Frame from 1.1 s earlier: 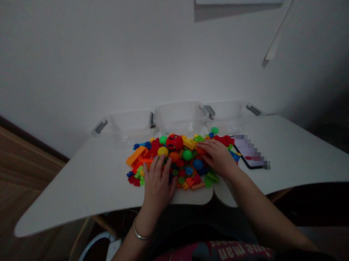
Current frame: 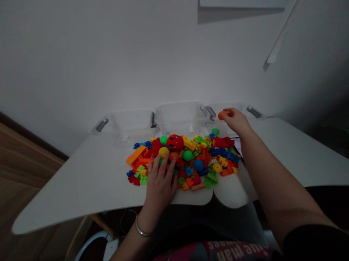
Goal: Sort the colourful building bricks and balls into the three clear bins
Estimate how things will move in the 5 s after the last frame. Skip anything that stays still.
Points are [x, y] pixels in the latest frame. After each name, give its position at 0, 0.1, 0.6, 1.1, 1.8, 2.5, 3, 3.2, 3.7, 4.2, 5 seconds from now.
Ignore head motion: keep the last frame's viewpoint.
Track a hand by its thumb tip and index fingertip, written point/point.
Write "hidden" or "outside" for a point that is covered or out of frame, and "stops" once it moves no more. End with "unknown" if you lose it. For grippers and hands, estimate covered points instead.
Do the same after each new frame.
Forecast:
orange ball: [222, 115] [220, 117] [237, 129] stops
blue ball: [198, 165] [198, 165] [198, 165] [198, 165] [200, 164] [214, 144] [239, 110] [230, 114] [219, 131] stops
left hand: [174, 175]/[176, 159] [174, 175]/[175, 159] [174, 174]/[175, 159] [177, 174]/[179, 160] [182, 175]/[183, 162] [180, 176]/[183, 163] stops
right hand: [221, 114]/[223, 112] [219, 116]/[221, 114] [221, 117]/[221, 118] [209, 142]/[205, 133] [202, 169]/[197, 158] [213, 151]/[211, 139] [236, 114]/[235, 105] [227, 116]/[226, 110] [225, 116]/[224, 118] [209, 130]/[204, 125] [192, 159]/[185, 149]

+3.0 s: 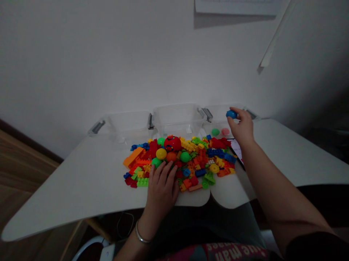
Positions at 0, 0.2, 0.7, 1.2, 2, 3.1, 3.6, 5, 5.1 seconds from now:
blue ball: [231, 115] [223, 118] [210, 137] stops
green ball: [185, 157] [185, 157] [185, 157] [185, 157] [184, 158] [233, 134] stops
yellow ball: [161, 154] [161, 154] [161, 154] [161, 154] [161, 154] [161, 154] [161, 154] [187, 141] [204, 127]
right hand: [229, 118]/[229, 109] [221, 119]/[220, 113] [220, 119]/[219, 121] [202, 134]/[198, 129] [187, 162]/[180, 152] [220, 122]/[217, 123] [219, 121]/[218, 116] [186, 147]/[183, 137] [202, 132]/[203, 122]

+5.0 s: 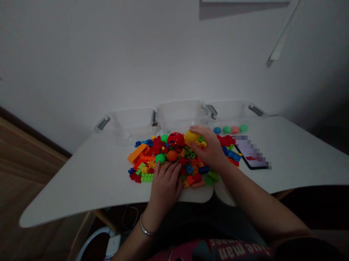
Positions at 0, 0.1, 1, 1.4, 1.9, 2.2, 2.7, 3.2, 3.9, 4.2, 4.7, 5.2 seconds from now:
yellow ball: [191, 136] [209, 123] [212, 127] stops
orange ball: [172, 155] [172, 155] [172, 155] [172, 155] [171, 157] [170, 158] [228, 118] [225, 115] [214, 129] stops
right hand: [191, 142]/[187, 132] [208, 128]/[208, 117] [224, 118]/[221, 118] [211, 123]/[208, 116] [172, 163]/[165, 158] [172, 161]/[166, 158] [224, 123]/[230, 112] [226, 117]/[223, 111] [223, 115]/[220, 110] [172, 147]/[163, 147] [162, 161]/[154, 162] [166, 155]/[155, 154]

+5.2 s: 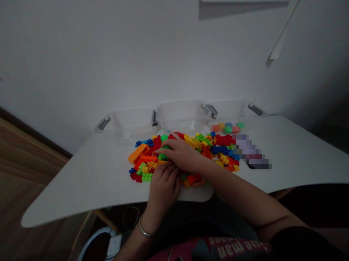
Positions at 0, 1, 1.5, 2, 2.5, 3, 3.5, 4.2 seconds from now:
green ball: [164, 154] [224, 116] [223, 130] stops
red rounded toy with a face: [176, 136] [176, 136] [176, 136] [175, 141] [175, 141] [195, 127] [232, 104] [216, 126]
right hand: [167, 154]/[156, 153] [224, 117]/[222, 111] [220, 115]/[217, 109] [178, 149]/[174, 133] [177, 147]/[172, 134] [192, 135]/[197, 119] [226, 110]/[238, 94] [221, 115]/[222, 120]

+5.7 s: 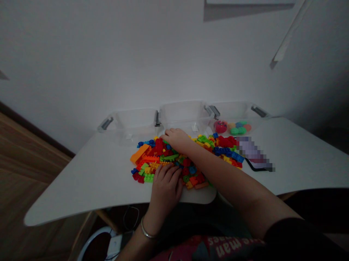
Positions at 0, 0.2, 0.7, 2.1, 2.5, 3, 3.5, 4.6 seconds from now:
green ball: [165, 140] hidden hidden [240, 109] [228, 123] stops
long yellow brick: [193, 143] [193, 143] [193, 143] [193, 143] [193, 143] [193, 143] [195, 142] [202, 138]
right hand: [166, 140]/[163, 138] [167, 141]/[165, 140] [168, 142]/[167, 142] [237, 111]/[238, 103] [232, 119]/[229, 119] [210, 138]/[207, 131] [199, 151]/[197, 144] [211, 142]/[211, 139]

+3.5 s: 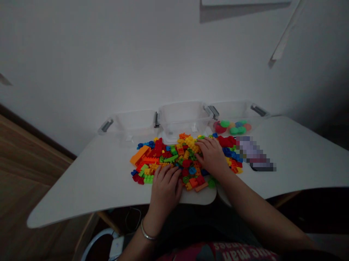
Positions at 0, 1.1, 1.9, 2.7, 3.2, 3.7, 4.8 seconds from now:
long yellow brick: [192, 144] [198, 139] [191, 153] [134, 115] [153, 134] stops
left hand: [178, 179]/[182, 172] [178, 178]/[182, 168] [182, 156]/[186, 150] [132, 117]/[131, 113] [146, 125]/[145, 130] [156, 135]/[157, 127] [157, 152]/[158, 143]
right hand: [196, 152]/[194, 145] [208, 143]/[208, 140] [209, 160]/[208, 154] [220, 162]/[216, 158] [218, 163]/[215, 159] stops

